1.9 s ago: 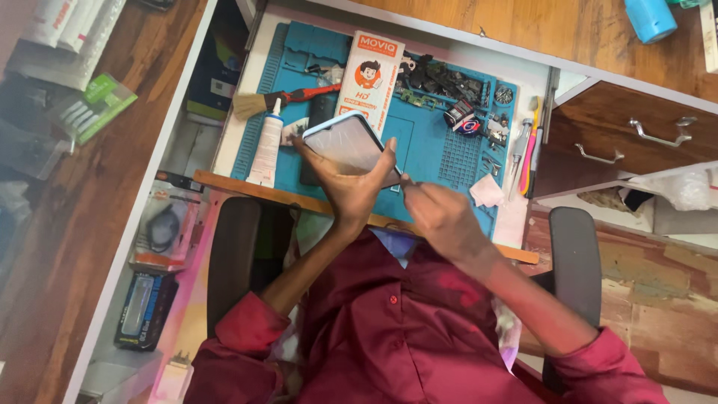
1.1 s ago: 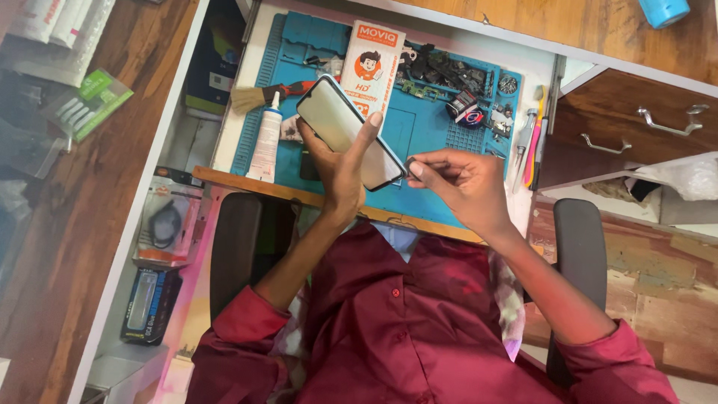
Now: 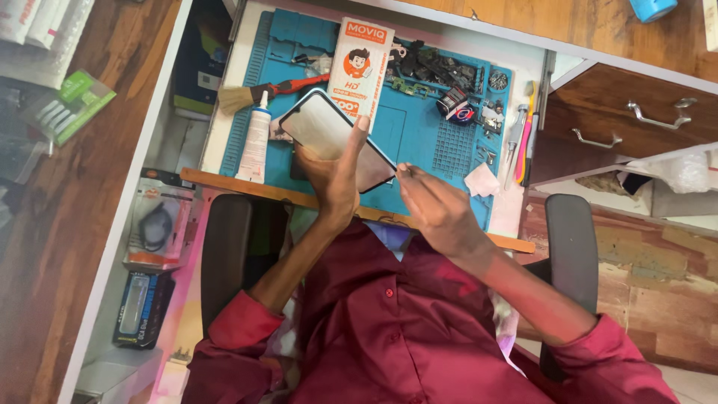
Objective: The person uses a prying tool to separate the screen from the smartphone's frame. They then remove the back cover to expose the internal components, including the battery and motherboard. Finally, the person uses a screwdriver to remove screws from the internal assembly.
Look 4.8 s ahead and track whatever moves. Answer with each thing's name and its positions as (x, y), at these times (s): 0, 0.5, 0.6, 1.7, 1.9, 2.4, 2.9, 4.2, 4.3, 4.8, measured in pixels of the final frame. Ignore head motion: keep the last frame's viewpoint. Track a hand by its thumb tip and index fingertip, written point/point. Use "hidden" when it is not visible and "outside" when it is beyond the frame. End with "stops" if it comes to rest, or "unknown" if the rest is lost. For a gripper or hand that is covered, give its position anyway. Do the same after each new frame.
smartphone with light blue frame: (338, 141) (338, 141) (339, 140) (344, 132) (345, 133) (353, 138) (354, 141) (352, 143) (352, 144) (363, 149)
left hand: (364, 124)/(329, 108) (369, 123)/(317, 109) (372, 123)/(325, 107) (370, 119)/(336, 92) (357, 113)/(337, 95) (364, 118)/(346, 100) (371, 120)/(348, 102) (367, 122)/(338, 106) (365, 122)/(342, 106) (369, 130)/(349, 114)
right hand: (403, 186)/(402, 168) (400, 179)/(400, 170) (402, 174)/(401, 163) (408, 170)/(404, 164) (409, 166)/(403, 154) (408, 166)/(408, 160) (407, 167)/(408, 157) (404, 168)/(406, 156) (407, 166)/(407, 154) (410, 166)/(414, 154)

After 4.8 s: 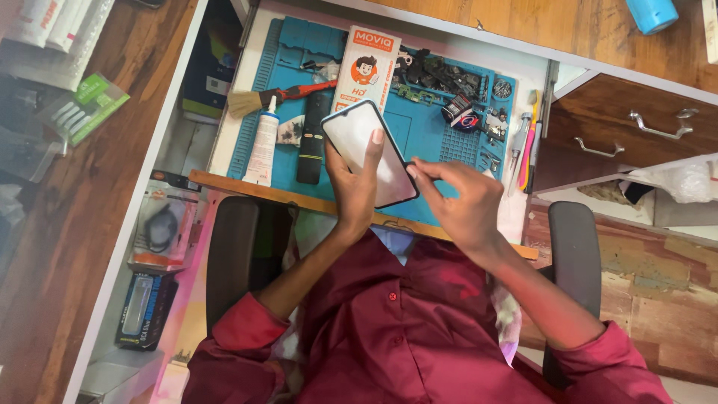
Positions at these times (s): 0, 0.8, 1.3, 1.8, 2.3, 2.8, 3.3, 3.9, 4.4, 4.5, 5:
smartphone with light blue frame: (370, 154) (372, 157) (374, 168) (382, 166) (377, 161) (376, 162) (394, 160) (384, 147) (369, 143) stops
left hand: (376, 135)/(357, 119) (376, 139)/(358, 119) (384, 149)/(358, 127) (381, 149)/(365, 123) (365, 138)/(361, 117) (377, 149)/(359, 118) (426, 193)/(380, 109) (401, 158)/(366, 108) (385, 140)/(349, 105) (386, 140)/(348, 106) (396, 156)/(346, 98)
right hand: (416, 171)/(420, 159) (414, 172)/(421, 168) (416, 174)/(414, 168) (419, 167)/(427, 163) (417, 171)/(423, 158) (416, 173)/(419, 167) (424, 173)/(424, 164) (438, 178)/(434, 170) (409, 188)/(397, 164) (410, 187)/(398, 164) (413, 184)/(411, 158)

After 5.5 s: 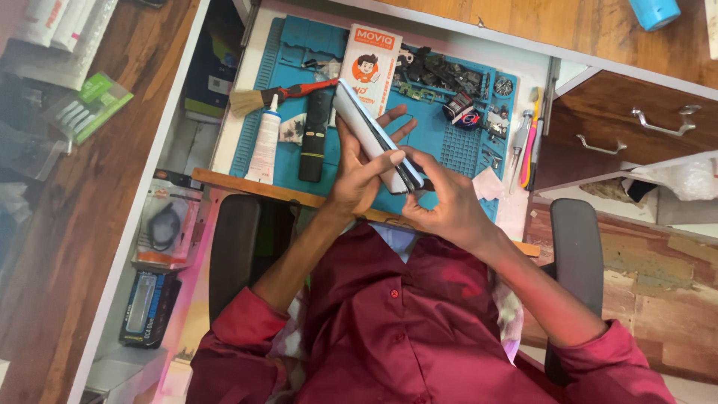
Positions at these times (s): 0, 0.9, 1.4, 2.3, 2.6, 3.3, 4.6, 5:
smartphone with light blue frame: (378, 137) (387, 150) (389, 150) (376, 136) (365, 129) (368, 131) (377, 142) (400, 155)
left hand: (400, 159)/(358, 94) (409, 180)/(372, 90) (407, 175)/(374, 95) (407, 169)/(359, 77) (395, 153)/(346, 84) (395, 157)/(345, 86) (408, 171)/(357, 91) (432, 188)/(381, 102)
right hand: (410, 196)/(410, 149) (417, 204)/(406, 153) (417, 198)/(404, 154) (430, 186)/(429, 170) (426, 195)/(421, 183) (429, 198)/(424, 180) (438, 155)/(436, 150) (440, 155)/(444, 141)

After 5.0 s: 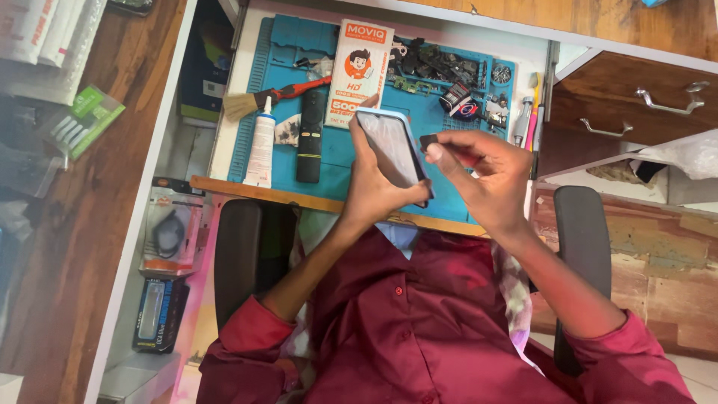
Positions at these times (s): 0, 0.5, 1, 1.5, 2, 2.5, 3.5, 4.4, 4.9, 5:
smartphone with light blue frame: (395, 154) (402, 161) (402, 164) (403, 164) (405, 169) (405, 166) (403, 159) stops
small dark prying pick: (429, 141) (430, 144) (429, 147) (429, 149) (433, 157) (432, 153) (442, 137) (448, 143) stops
left hand: (429, 185)/(373, 100) (435, 191)/(382, 111) (437, 195)/(386, 114) (438, 193)/(389, 134) (450, 196)/(391, 144) (447, 189)/(387, 140) (432, 192)/(379, 116) (426, 195)/(382, 125) stops
right hand: (435, 152)/(438, 137) (436, 155)/(443, 144) (434, 159)/(441, 149) (433, 160)/(444, 158) (429, 170)/(437, 165) (430, 165)/(437, 160) (452, 148)/(450, 133) (453, 149)/(457, 138) (454, 150)/(457, 142) (454, 145)/(454, 132)

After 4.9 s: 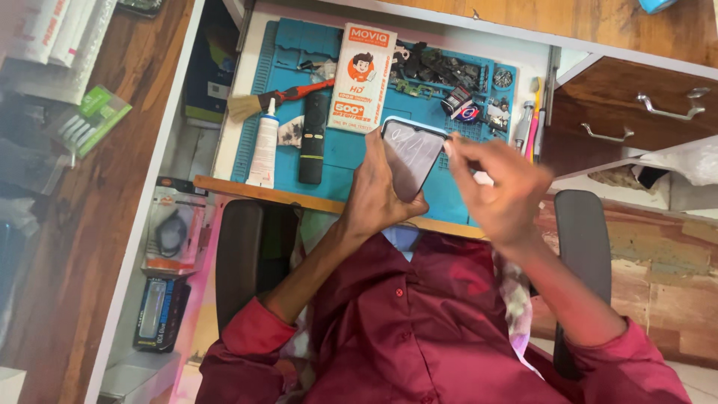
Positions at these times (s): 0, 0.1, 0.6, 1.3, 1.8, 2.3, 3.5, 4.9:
left hand: (424, 196)/(383, 122) (424, 195)/(384, 122) (415, 196)/(396, 116) (409, 194)/(391, 113) (406, 193)/(392, 115) (404, 194)/(392, 123) (404, 200)/(396, 118) (408, 199)/(411, 135)
right hand: (454, 151)/(457, 144) (454, 146)/(455, 134) (466, 154)/(468, 147) (458, 145)/(455, 133) (456, 146)/(456, 134) (456, 161)/(454, 149) (468, 142)/(468, 125) (455, 153)/(454, 139)

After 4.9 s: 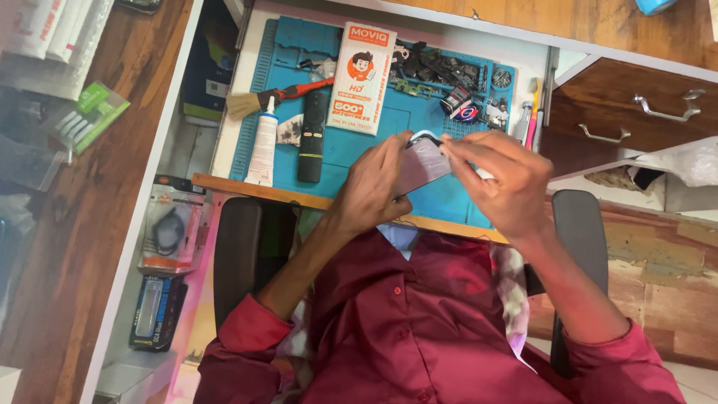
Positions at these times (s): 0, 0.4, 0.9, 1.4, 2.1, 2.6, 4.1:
smartphone with light blue frame: (415, 165) (411, 166) (422, 170) (416, 170) (420, 173) (419, 172) (390, 158)
left hand: (404, 199)/(408, 134) (401, 199)/(408, 138) (401, 204)/(418, 137) (403, 206)/(415, 132) (400, 204)/(419, 141) (399, 204)/(416, 144) (413, 200)/(386, 99)
right hand: (451, 152)/(450, 138) (441, 158)/(436, 145) (453, 153)/(453, 141) (451, 146)/(450, 135) (450, 145)/(453, 132) (447, 156)/(445, 143) (417, 194)/(417, 149)

